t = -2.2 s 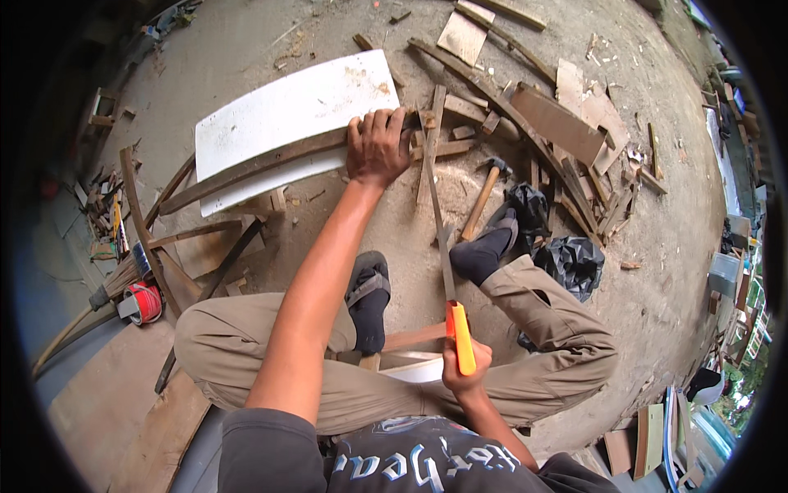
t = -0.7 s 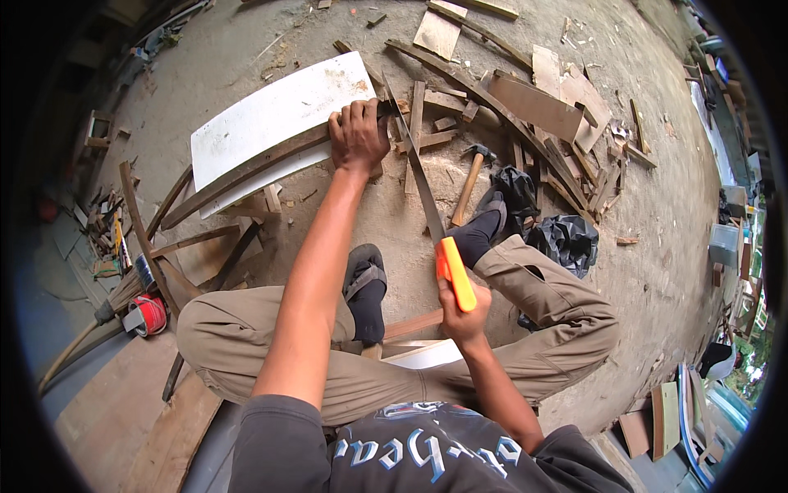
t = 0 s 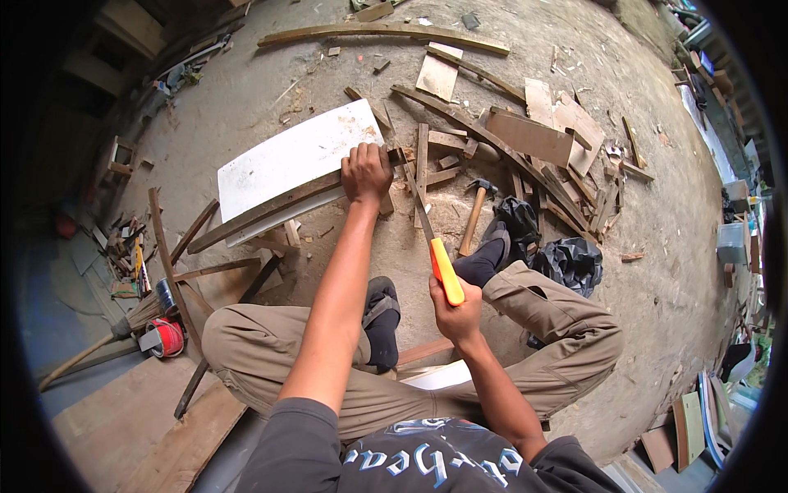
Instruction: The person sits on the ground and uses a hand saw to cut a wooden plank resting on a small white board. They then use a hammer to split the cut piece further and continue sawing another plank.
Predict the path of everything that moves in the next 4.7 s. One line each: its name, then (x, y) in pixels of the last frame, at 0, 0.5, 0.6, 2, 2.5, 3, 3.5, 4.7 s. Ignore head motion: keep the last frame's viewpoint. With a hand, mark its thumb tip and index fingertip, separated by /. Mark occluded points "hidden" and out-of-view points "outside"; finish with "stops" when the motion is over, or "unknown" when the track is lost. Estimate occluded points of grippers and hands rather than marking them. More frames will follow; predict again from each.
hand saw with orange and yellow handle: (427, 228) (426, 224) (435, 248) (418, 165) (416, 157) (416, 161) (416, 163) (445, 252)
dark wooden plank: (289, 197) (298, 183) stops
right hand: (432, 281)/(434, 287) (434, 284)/(438, 294) (441, 319)/(442, 326) (425, 235)/(429, 245) (422, 226)/(429, 239) (423, 230)/(428, 243) (426, 234)/(432, 244) (457, 309)/(463, 317)

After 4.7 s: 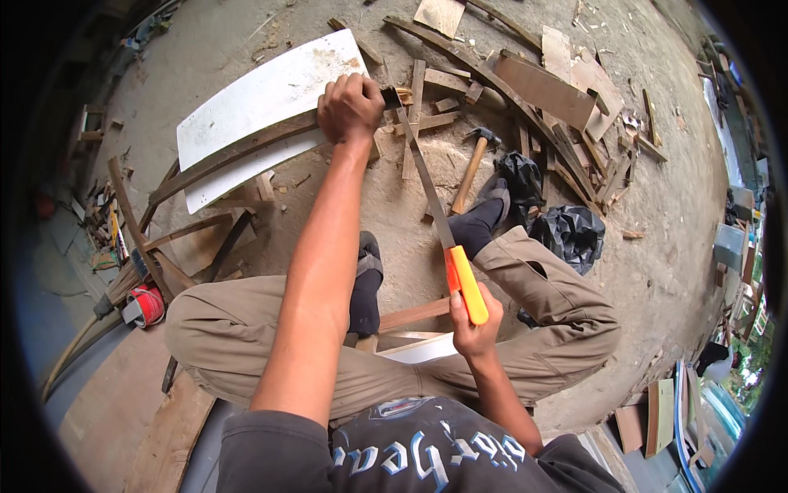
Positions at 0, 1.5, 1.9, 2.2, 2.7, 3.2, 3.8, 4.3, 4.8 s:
hand saw with orange and yellow handle: (440, 222) (410, 90) (416, 139) (430, 198) (433, 215) (433, 205) (436, 216) (434, 225) (405, 95)
right hand: (449, 293)/(454, 300) (416, 166)/(420, 179) (420, 203)/(426, 215) (431, 264)/(435, 270) (430, 280)/(436, 285) (439, 271)/(438, 262) (444, 276)/(441, 269) (435, 284)/(438, 281) (404, 149)/(410, 167)

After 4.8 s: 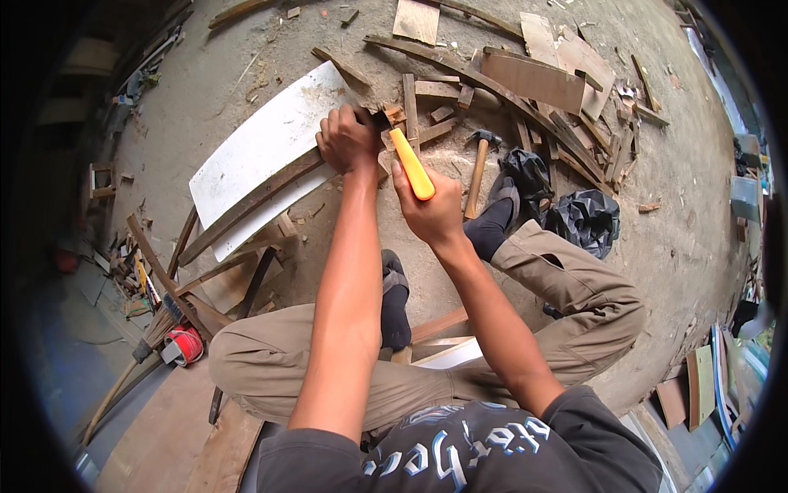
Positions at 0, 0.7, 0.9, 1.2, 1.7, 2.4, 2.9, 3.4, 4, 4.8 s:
hand saw with orange and yellow handle: (388, 123) (390, 115) (439, 215) (454, 246) (393, 119) (393, 122) (436, 200) (448, 239) (423, 184) (452, 169)
right hand: (398, 175)/(407, 191) (397, 170)/(408, 179) (452, 275)/(454, 280) (466, 316)/(469, 319) (399, 168)/(412, 184) (403, 174)/(415, 189) (445, 260)/(451, 264) (457, 301)/(461, 304) (430, 243)/(437, 249) (454, 212)/(459, 220)

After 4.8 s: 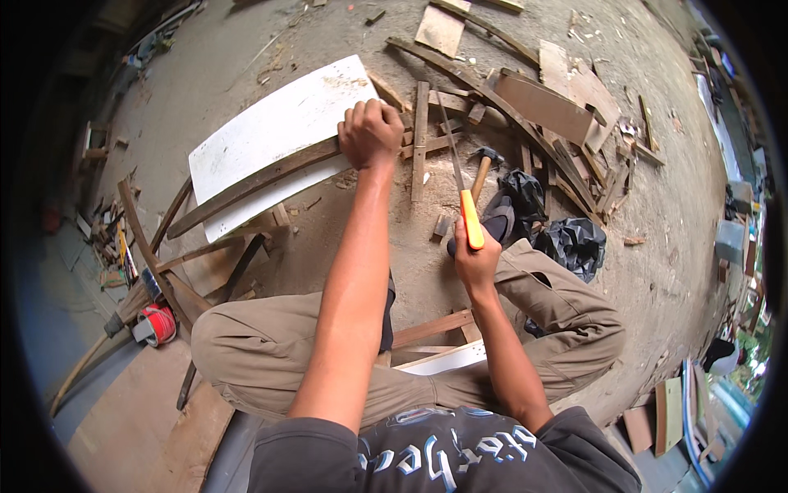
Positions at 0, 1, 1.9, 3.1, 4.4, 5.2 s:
hand saw with orange and yellow handle: (459, 179) (437, 187) stops
dark wooden plank: (281, 169) (313, 350) (438, 411) (335, 204) (293, 188) (375, 185)
T-shaped wooden frame piece: (154, 267) (154, 267) (154, 267) (154, 267) (154, 267) (78, 260)
left hand: (382, 107)/(380, 116) (448, 335)/(429, 272) (602, 404)/(548, 312) (275, 214)/(283, 182) (201, 236)/(210, 256) (114, 262)/(127, 259)
right hand: (457, 220)/(460, 229) (480, 306)/(480, 288) (668, 379)/(672, 358) (323, 208)/(331, 180) (295, 208)/(291, 188) (301, 155)/(322, 151)

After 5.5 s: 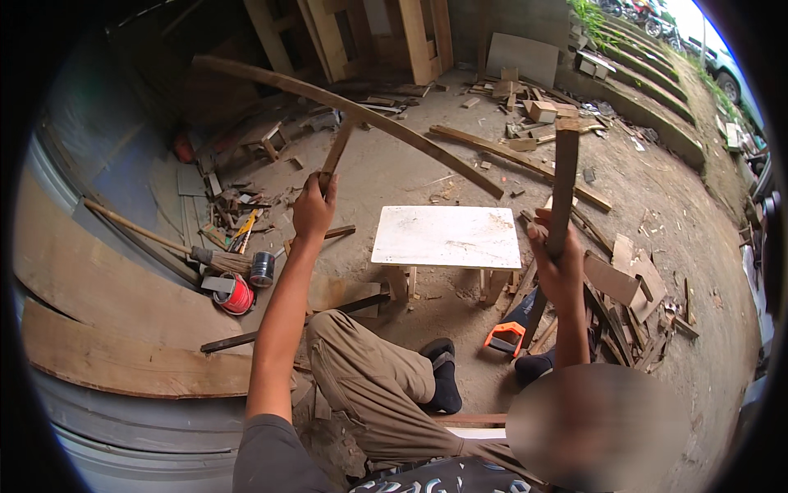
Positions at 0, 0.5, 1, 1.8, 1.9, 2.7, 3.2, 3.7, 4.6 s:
dark wooden plank: (555, 246) (555, 266) (564, 271) (563, 276) (562, 277) (522, 298) (488, 278) (468, 261) (503, 253)
T-shaped wooden frame piece: (352, 111) (528, 242) (546, 265) (546, 270) (545, 271) (481, 208) (455, 185) (473, 179) (522, 204)
left hand: (334, 178)/(319, 177) (442, 238)/(444, 222) (455, 267)/(457, 239) (454, 275)/(452, 245) (453, 275)/(451, 246) (459, 227)/(449, 215) (433, 200)/(421, 188) (454, 201)/(439, 190) (494, 220)/(489, 192)
right hand: (533, 228)/(541, 217) (540, 245)/(552, 223) (544, 257)/(554, 230) (542, 265)/(557, 235) (541, 265)/(555, 235) (509, 310)/(535, 282) (481, 290)/(495, 275) (465, 269)/(481, 236) (484, 255)/(504, 218)

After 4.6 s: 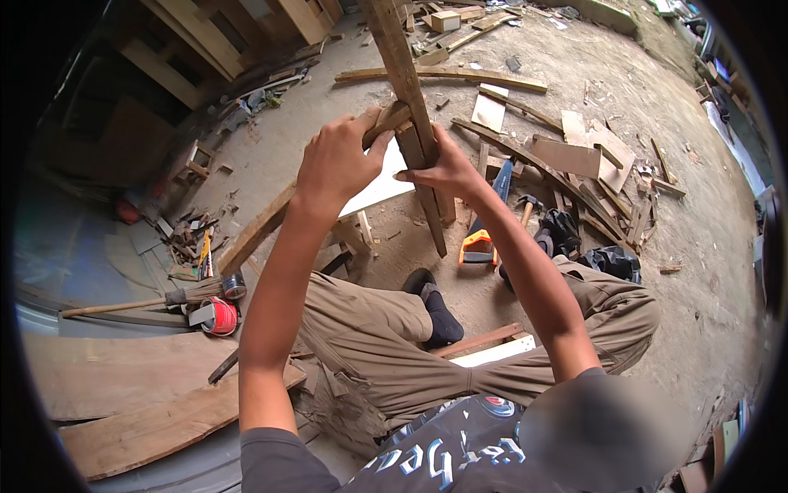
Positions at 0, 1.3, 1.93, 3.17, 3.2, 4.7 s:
dark wooden plank: (419, 166) (401, 176) (408, 174) (393, 145) (394, 142) (404, 221)
T-shaped wooden frame piece: (410, 108) (389, 123) (398, 120) (273, 79) (266, 77) (269, 145)
left hand: (384, 137)/(372, 112) (384, 149)/(367, 135) (397, 147)/(375, 136) (297, 83)/(270, 104) (279, 88)/(258, 110) (295, 159)/(329, 151)
right hand: (397, 176)/(407, 131) (382, 184)/(403, 149) (387, 180)/(404, 143) (388, 168)/(400, 143) (389, 164)/(403, 139) (398, 243)/(391, 231)

